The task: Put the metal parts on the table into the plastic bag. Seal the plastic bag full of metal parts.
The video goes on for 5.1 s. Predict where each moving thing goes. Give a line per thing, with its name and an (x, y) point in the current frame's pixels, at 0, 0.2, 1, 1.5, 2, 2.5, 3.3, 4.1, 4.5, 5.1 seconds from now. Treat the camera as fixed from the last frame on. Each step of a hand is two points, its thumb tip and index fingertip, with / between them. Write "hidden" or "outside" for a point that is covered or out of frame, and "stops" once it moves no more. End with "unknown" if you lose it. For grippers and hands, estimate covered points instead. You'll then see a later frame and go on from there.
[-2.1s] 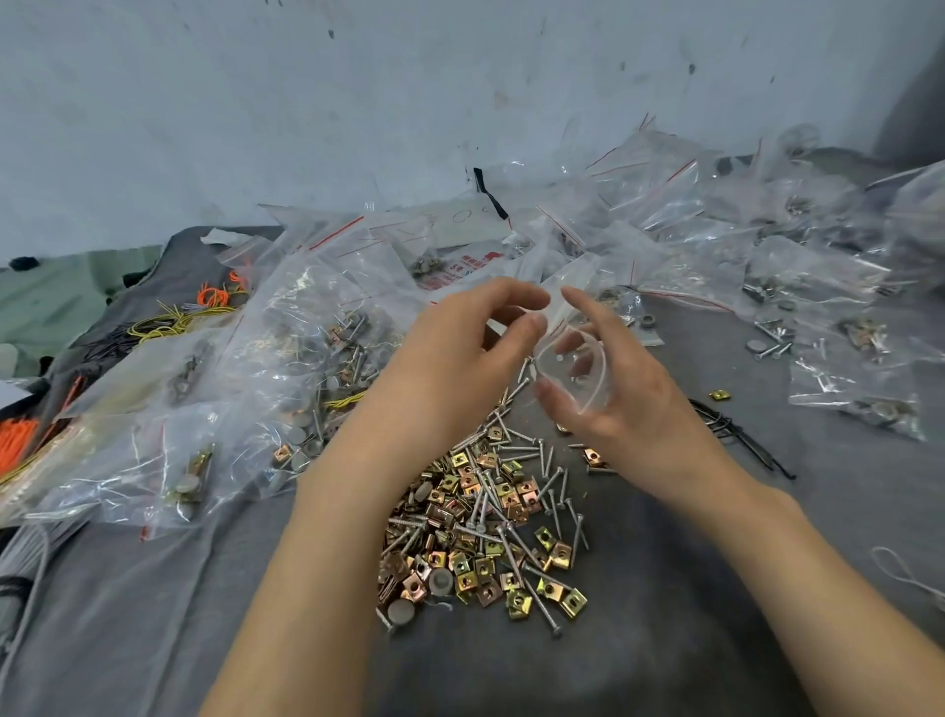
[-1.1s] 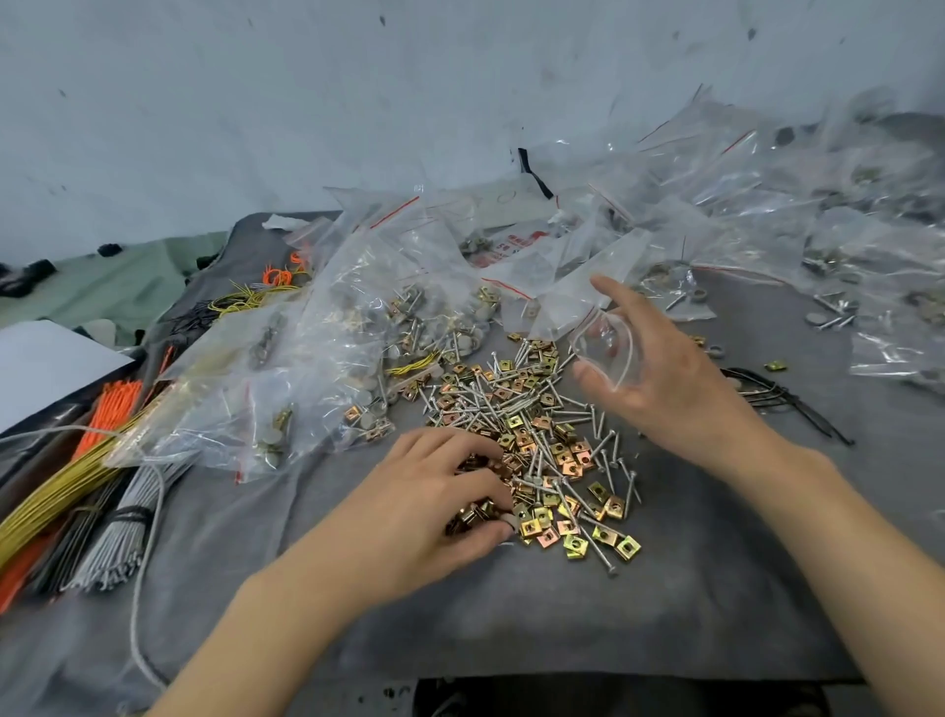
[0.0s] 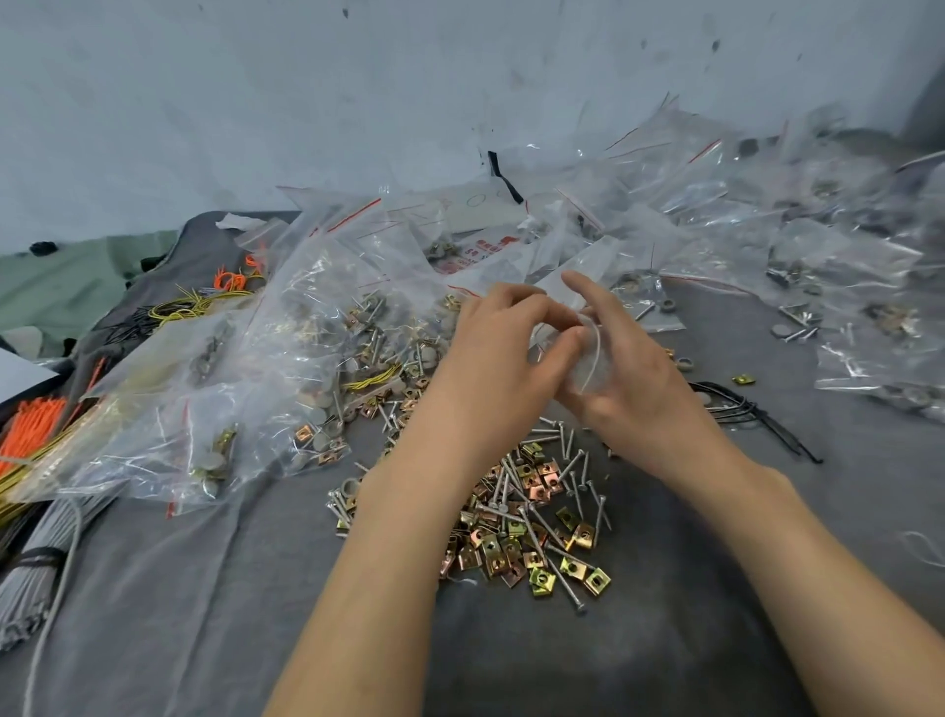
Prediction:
clear zip bag with metal discs: (579, 362) (584, 354) (582, 379) (624, 361) (640, 350) (591, 345) (589, 344) (619, 327) (615, 352) (587, 336)
small grey metal disc: (426, 587) (426, 587) (426, 592) (461, 462) (493, 341) hidden hidden hidden hidden hidden
left hand: (579, 330)/(582, 325) (555, 303)/(561, 289) (429, 576)/(436, 557) (458, 560)/(441, 566) (491, 333)/(492, 354) (550, 287)/(555, 284) (568, 297)/(582, 285) (574, 328)/(578, 308) (588, 346)/(588, 346) (561, 330)/(548, 321)
right hand: (536, 378)/(563, 272) (543, 361)/(569, 267) (545, 396)/(568, 297) (597, 309)/(626, 237) (615, 300)/(640, 233) (556, 328)/(577, 249) (544, 333)/(570, 252) (624, 263)/(610, 211) (608, 272)/(591, 232) (634, 263)/(589, 277)

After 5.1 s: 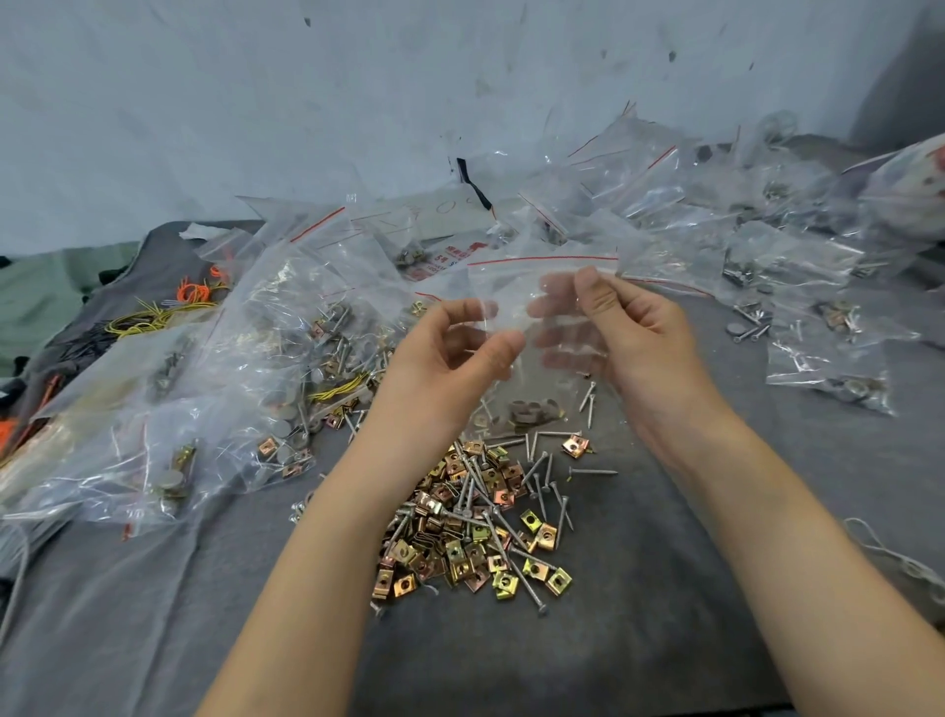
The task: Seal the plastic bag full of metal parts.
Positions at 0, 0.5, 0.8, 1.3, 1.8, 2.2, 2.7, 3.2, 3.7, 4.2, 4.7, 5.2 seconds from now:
clear zip bag with metal discs: (540, 340) (534, 354) (545, 342) (582, 334) (589, 332) (566, 358) (542, 366) (530, 372) (529, 377) (523, 377) stops
left hand: (514, 335)/(503, 326) (514, 321)/(515, 344) (512, 326)/(516, 314) (546, 387)/(556, 398) (540, 352)/(550, 355) (538, 341)/(544, 360) (523, 311)/(534, 311) (517, 305)/(526, 309) (511, 305)/(520, 314) (508, 314)/(514, 313) (497, 312)/(505, 317) (512, 321)/(519, 325)
right hand: (582, 268)/(540, 283) (570, 276)/(537, 288) (584, 272)/(549, 285) (632, 252)/(594, 265) (630, 255)/(602, 261) (574, 290)/(566, 277) (542, 295)/(533, 294) (527, 308)/(523, 304) (520, 308)/(518, 308) (528, 313)/(528, 310) (526, 315)/(521, 308) (524, 318)/(522, 314)

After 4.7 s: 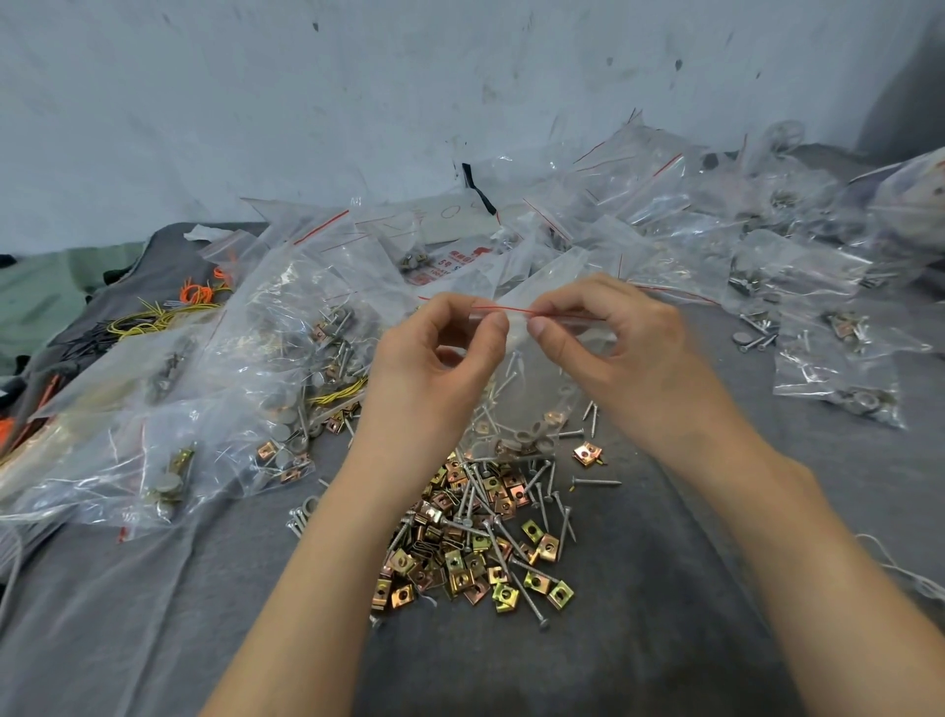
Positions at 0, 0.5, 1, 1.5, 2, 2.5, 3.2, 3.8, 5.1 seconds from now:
clear zip bag with metal discs: (524, 384) (526, 387) (527, 389) (527, 387) (527, 386) (526, 389) (529, 387) (531, 394) (547, 389)
left hand: (502, 318)/(510, 323) (517, 328)/(523, 331) (524, 332)/(528, 327) (515, 331)/(517, 320) (511, 330)/(513, 327) (518, 331)/(514, 326) (519, 328)/(515, 325) (535, 329)/(528, 323) (541, 321)/(534, 323)
right hand: (531, 321)/(526, 314) (529, 324)/(526, 320) (531, 330)/(525, 324) (539, 328)/(537, 324) (541, 328)/(539, 322) (538, 334)/(533, 326) (543, 333)/(541, 329) (535, 341)/(532, 338) (540, 306)/(541, 320)

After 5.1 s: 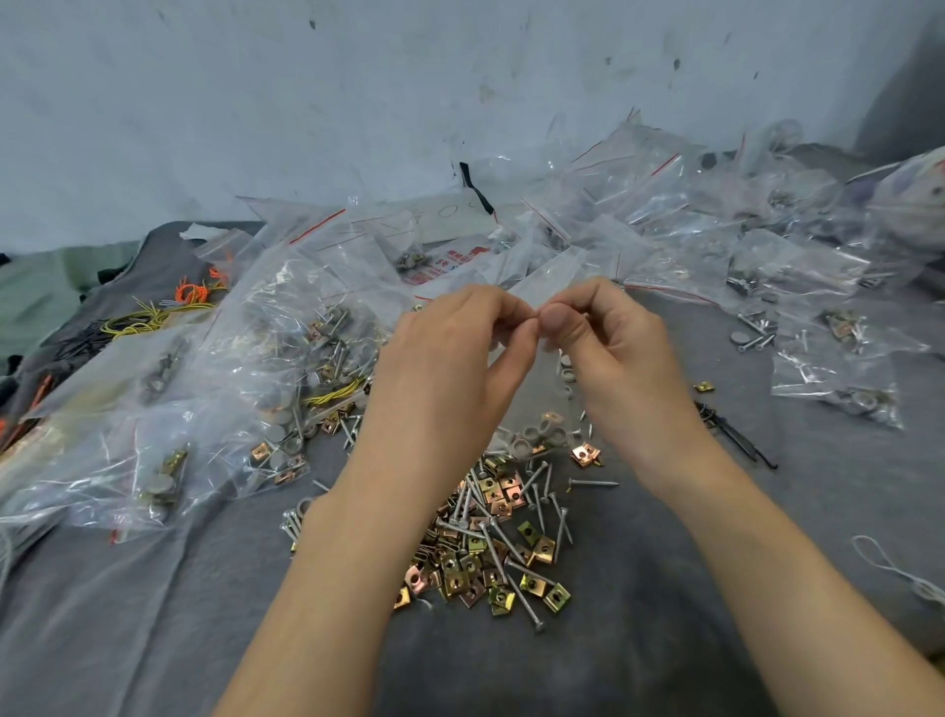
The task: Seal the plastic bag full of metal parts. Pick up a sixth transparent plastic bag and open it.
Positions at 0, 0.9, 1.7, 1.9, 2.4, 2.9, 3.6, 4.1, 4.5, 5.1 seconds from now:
clear zip bag with metal discs: (543, 390) (666, 322) (576, 380) (581, 391) (619, 396) (622, 391) (884, 301) (848, 357) stops
left hand: (538, 322)/(531, 324) (674, 346)/(651, 356) (570, 290)/(563, 296) (586, 293)/(568, 321) (647, 318)/(619, 346) (712, 330)/(617, 361) outside (776, 199)/(764, 196) (473, 361)/(463, 348) (394, 417)/(385, 411)
right hand: (537, 306)/(537, 321) (690, 249)/(658, 270) (575, 274)/(573, 287) (576, 273)/(582, 287) (644, 255)/(638, 274) (684, 247)/(669, 276) outside (792, 275)/(767, 263) (551, 397)/(541, 382) (445, 416)/(448, 384)

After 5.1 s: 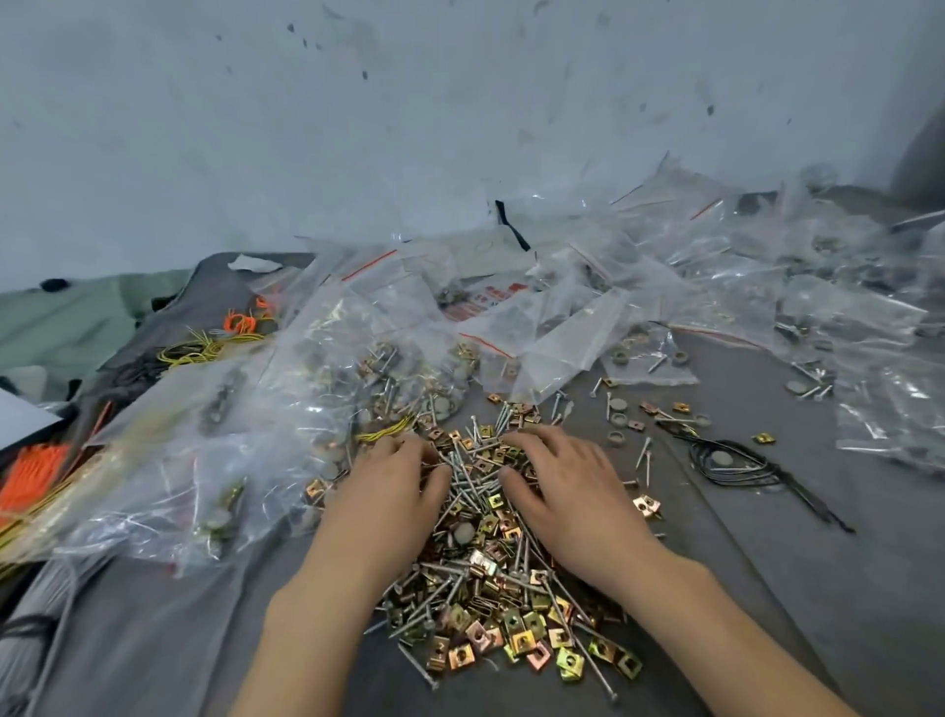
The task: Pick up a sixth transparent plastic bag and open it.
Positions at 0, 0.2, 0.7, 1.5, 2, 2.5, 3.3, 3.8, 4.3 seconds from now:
empty clear zip bag with red strip: (511, 327) (511, 327) (504, 325) (651, 309) (604, 395) (597, 435) (617, 438) (615, 431) (617, 448)
left hand: (450, 460)/(437, 452) (446, 450)/(437, 447) (439, 436)/(433, 445) (592, 388)/(602, 386) (586, 386)/(645, 427) (567, 435)/(590, 448) (608, 441)/(613, 456) (600, 438)/(612, 445) (585, 444)/(586, 456)
right hand: (500, 461)/(500, 426) (509, 447)/(505, 416) (500, 374)/(494, 369) (756, 274)/(759, 239) (639, 438)/(614, 408) (578, 503)/(583, 422) (617, 459)/(601, 438) (612, 452)/(599, 445) (648, 436)/(647, 442)

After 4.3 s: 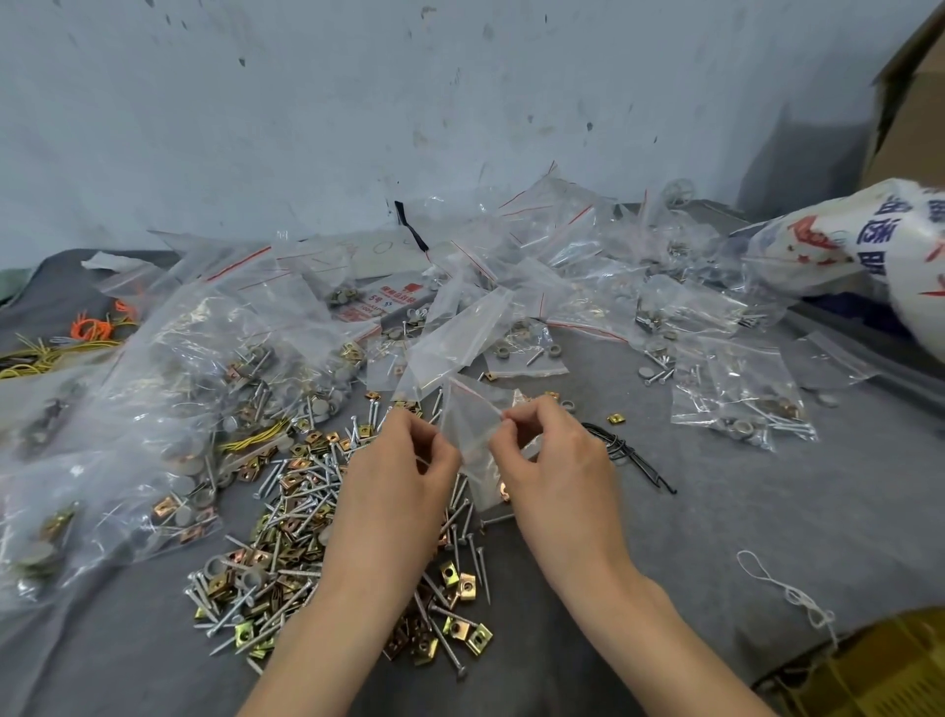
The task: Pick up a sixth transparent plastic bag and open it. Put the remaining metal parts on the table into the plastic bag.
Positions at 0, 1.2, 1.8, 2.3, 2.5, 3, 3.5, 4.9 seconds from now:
empty clear zip bag with red strip: (478, 436) (491, 422) (496, 423) (500, 423) (488, 437) (485, 439) (492, 455) (566, 381)
left hand: (445, 435)/(444, 445) (458, 427)/(468, 421) (449, 392)/(482, 437) (430, 427)/(443, 406) (448, 461)/(471, 437) (500, 467)/(515, 428) (494, 497)/(511, 486) (427, 407)/(426, 396)
right hand: (500, 422)/(500, 428) (420, 467)/(420, 430) (579, 343)/(552, 357) (598, 341)/(561, 361) (581, 345)/(540, 370) (564, 361)/(565, 324) (428, 538)/(434, 420) (532, 373)/(579, 317)

